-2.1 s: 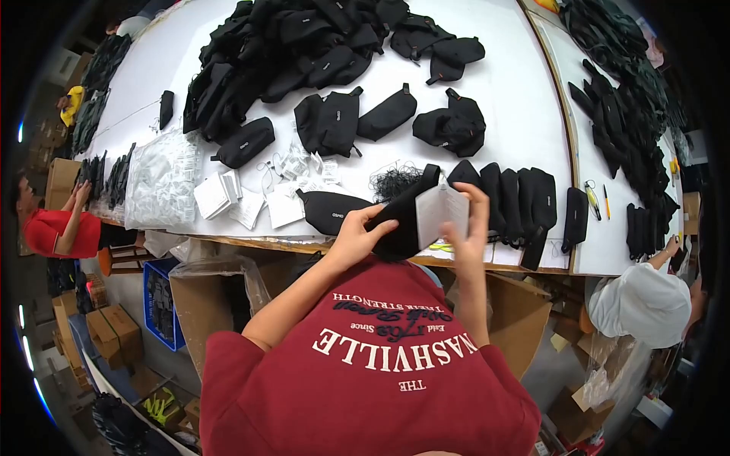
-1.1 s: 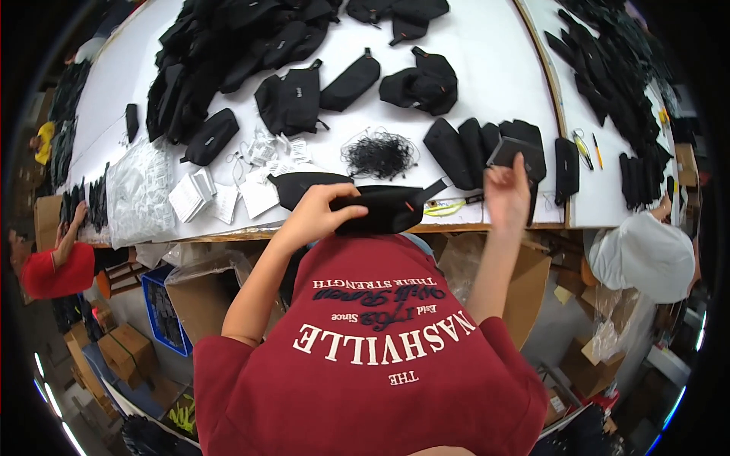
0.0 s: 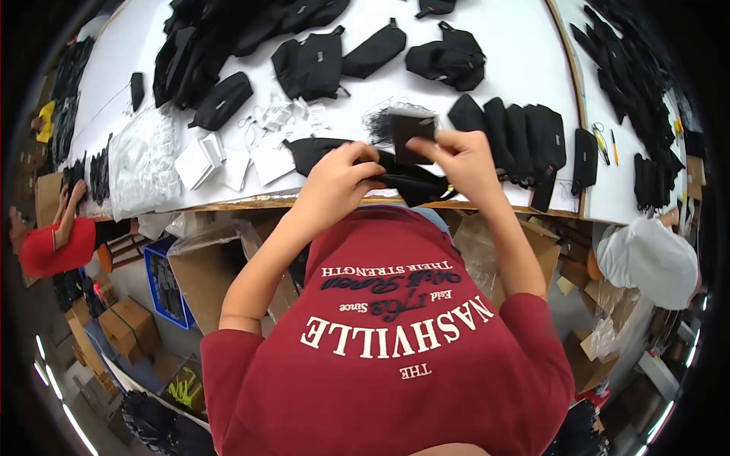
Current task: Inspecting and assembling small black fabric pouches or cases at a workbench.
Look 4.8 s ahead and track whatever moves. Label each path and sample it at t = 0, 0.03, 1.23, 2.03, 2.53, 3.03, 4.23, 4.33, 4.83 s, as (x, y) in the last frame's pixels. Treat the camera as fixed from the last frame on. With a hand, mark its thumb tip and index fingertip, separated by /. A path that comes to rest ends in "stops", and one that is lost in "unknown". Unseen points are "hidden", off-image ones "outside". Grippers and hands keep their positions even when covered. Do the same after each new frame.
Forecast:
black zip pouch: (405, 182) (403, 178) (287, 132) (235, 149) (233, 160) (240, 168) (260, 127) (278, 147) (308, 176)
black and white hang tag: (413, 138) (395, 142) hidden hidden hidden hidden hidden hidden hidden
left hand: (374, 188)/(375, 174) (373, 186)/(375, 172) (279, 134)/(263, 101) (219, 109)/(248, 78) (209, 125)/(233, 91) (231, 115)/(257, 102) (211, 105)/(224, 80) (234, 150)/(222, 91) (274, 167)/(274, 146)
right hand: (431, 137)/(444, 157) (411, 150)/(425, 161) (318, 163)/(326, 155) (245, 174)/(260, 155) (237, 194)/(247, 158) (236, 107)/(238, 84) (289, 151)/(296, 127) (329, 151)/(323, 137) (333, 179)/(339, 152)

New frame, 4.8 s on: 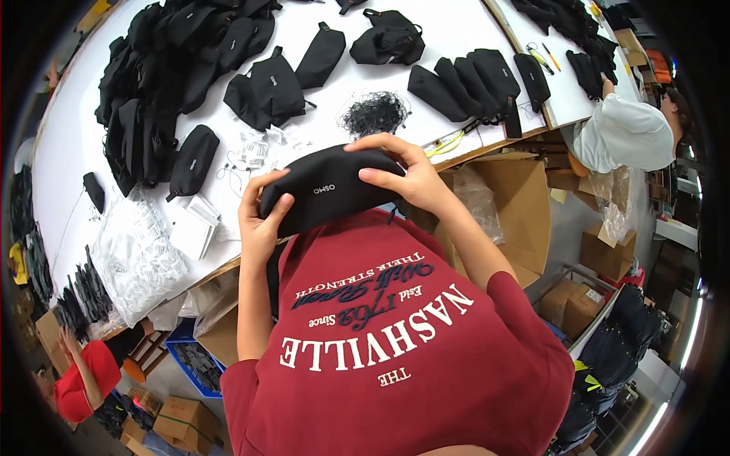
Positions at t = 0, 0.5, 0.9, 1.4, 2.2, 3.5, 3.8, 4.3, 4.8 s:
black zip pouch: (331, 188) (517, 58) (497, 71) stops
black and white hang tag: hidden hidden hidden hidden (234, 197) (304, 189) (316, 191) (340, 220) (352, 228)
thin black tag string: hidden hidden hidden hidden (362, 82) (330, 161) (327, 160) (334, 185) (339, 192)
left hand: (292, 194)/(283, 175) (291, 190)/(265, 190) (266, 189)/(246, 193) (273, 199)/(248, 204) (241, 189)/(232, 194) (308, 198)/(283, 177) (325, 191)/(317, 172) (329, 191)/(330, 182) (336, 195)/(335, 196)
right hand: (362, 179)/(354, 154) (517, 83)/(528, 76) (451, 81)/(452, 76) (351, 96)/(355, 94) (352, 74)/(353, 76) (334, 160)/(313, 128) (331, 166)/(308, 131) (342, 183)/(342, 181) (338, 187)/(346, 195)

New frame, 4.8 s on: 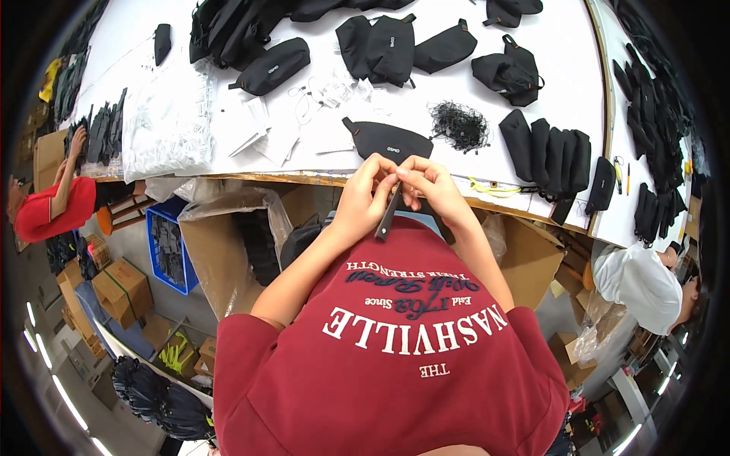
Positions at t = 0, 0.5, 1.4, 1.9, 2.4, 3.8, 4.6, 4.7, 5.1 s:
black zip pouch: (390, 142) (379, 138) (390, 160) (419, 182) (408, 222) (402, 218) (405, 214) (403, 216) (370, 189)
black and white hang tag: (389, 212) (390, 165) (411, 194) (448, 151) (457, 185) (478, 209) (443, 184) (443, 186) (440, 199)
thin black tag string: (398, 176) (416, 149) (394, 158) (437, 159) (448, 189) (503, 240) hidden hidden hidden
left hand: (393, 176)/(392, 176) (352, 118)/(346, 127) (387, 157)/(388, 153) (413, 161)/(410, 153) (438, 189)/(436, 186) (379, 221)/(379, 208) (385, 230)/(377, 220) (380, 233)/(376, 225) (345, 194)/(352, 181)
right hand: (401, 171)/(401, 181) (422, 149)/(414, 152) (406, 165)/(405, 158) (471, 162)/(464, 153) (461, 193)/(471, 173) (538, 228)/(538, 204) (461, 165)/(443, 134) (431, 187)/(410, 163) (445, 206)/(437, 195)

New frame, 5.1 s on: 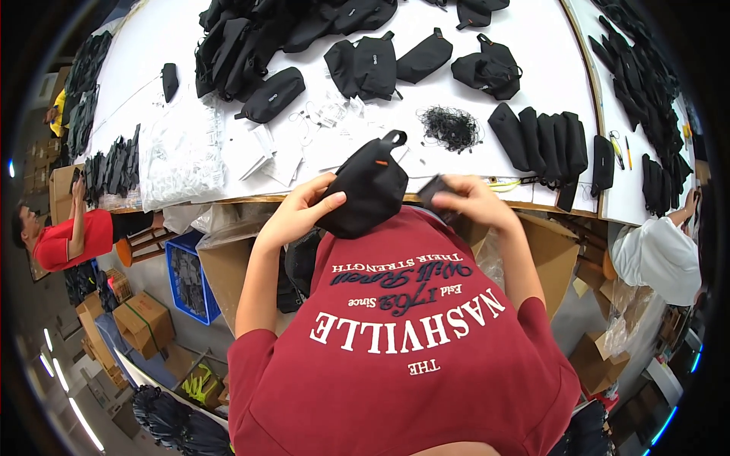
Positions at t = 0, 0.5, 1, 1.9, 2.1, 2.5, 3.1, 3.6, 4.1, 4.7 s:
black zip pouch: (365, 189) (392, 205) (380, 181) (402, 166) (395, 150) (374, 148) (346, 117) (385, 164) (348, 151) (343, 143)
black and white hang tag: (436, 194) (473, 92) (421, 95) hidden hidden hidden hidden hidden hidden hidden
small white desiccant packet: hidden hidden hidden (327, 108) (340, 98) (351, 113) hidden hidden hidden hidden
left hand: (342, 195)/(349, 185) (373, 217)/(371, 208) (359, 198)/(354, 187) (332, 110)/(322, 113) (344, 102)/(335, 99) (347, 114)/(342, 109) (341, 104)/(337, 92) (384, 140)/(385, 114) (333, 75)/(346, 82) (327, 63)/(341, 67)
right hand: (440, 199)/(433, 192) (482, 98)/(471, 113) (429, 101)/(424, 106) (423, 187)/(436, 185) (416, 172)/(428, 168) (399, 167)/(404, 160) (391, 145)/(402, 144) (410, 109)/(412, 86) (384, 175)/(384, 169) (380, 195)/(380, 189)

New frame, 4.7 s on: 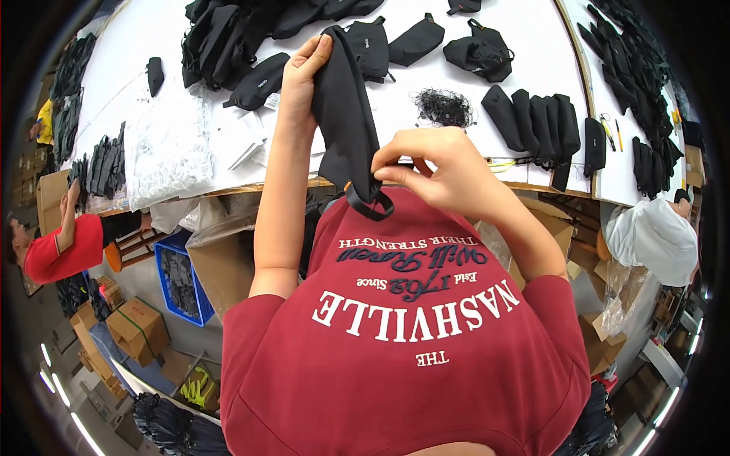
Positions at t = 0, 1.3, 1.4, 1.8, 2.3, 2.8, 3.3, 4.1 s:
black zip pouch: (346, 117) (502, 102) (525, 101) (563, 129) (574, 121) stops
black and white hang tag: hidden hidden hidden (311, 141) (324, 139) (310, 132) (315, 146) (344, 145)
thin black tag string: hidden hidden hidden hidden (419, 127) (425, 90) (458, 148) (438, 121)
left hand: (325, 40)/(339, 44) (341, 140)/(336, 120) (328, 138)/(318, 121) (314, 148)/(291, 139) (318, 133)/(305, 137) (296, 138)/(295, 127) (290, 146)/(307, 136) (347, 141)/(340, 135)
right hand: (387, 169)/(386, 163) (517, 139)/(520, 131) (540, 137)/(545, 131) (567, 146)/(570, 138) (427, 130)/(429, 127) (427, 95)/(432, 92) (456, 146)/(462, 145) (436, 125)/(440, 129)

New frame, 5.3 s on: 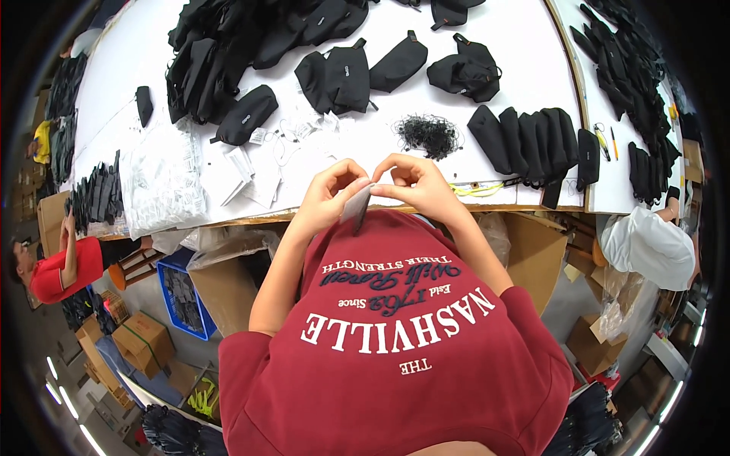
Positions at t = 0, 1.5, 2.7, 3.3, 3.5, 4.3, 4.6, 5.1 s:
black zip pouch: (348, 79) (392, 142) (392, 205) (385, 208) (380, 207) (371, 206) (371, 208) (371, 187)
black and white hang tag: (356, 207) (372, 170) (384, 238) (393, 235) (381, 233) (364, 231) (363, 233) (386, 240)
thin black tag string: (373, 184) (388, 145) (399, 215) (386, 218) (382, 218) (375, 211) (374, 208) (382, 223)
left hand: (364, 179)/(364, 182) (379, 146)/(381, 137) (391, 220)/(390, 218) (382, 225)/(380, 224) (378, 224)/(375, 223) (367, 214)/(366, 215) (370, 213)/(369, 214) (342, 200)/(346, 185)
right hand: (377, 188)/(380, 185) (397, 153)/(394, 145) (409, 205)/(404, 194) (392, 215)/(389, 206) (388, 217)/(385, 208) (383, 205)/(381, 199) (380, 205)/(379, 199) (394, 210)/(386, 196)

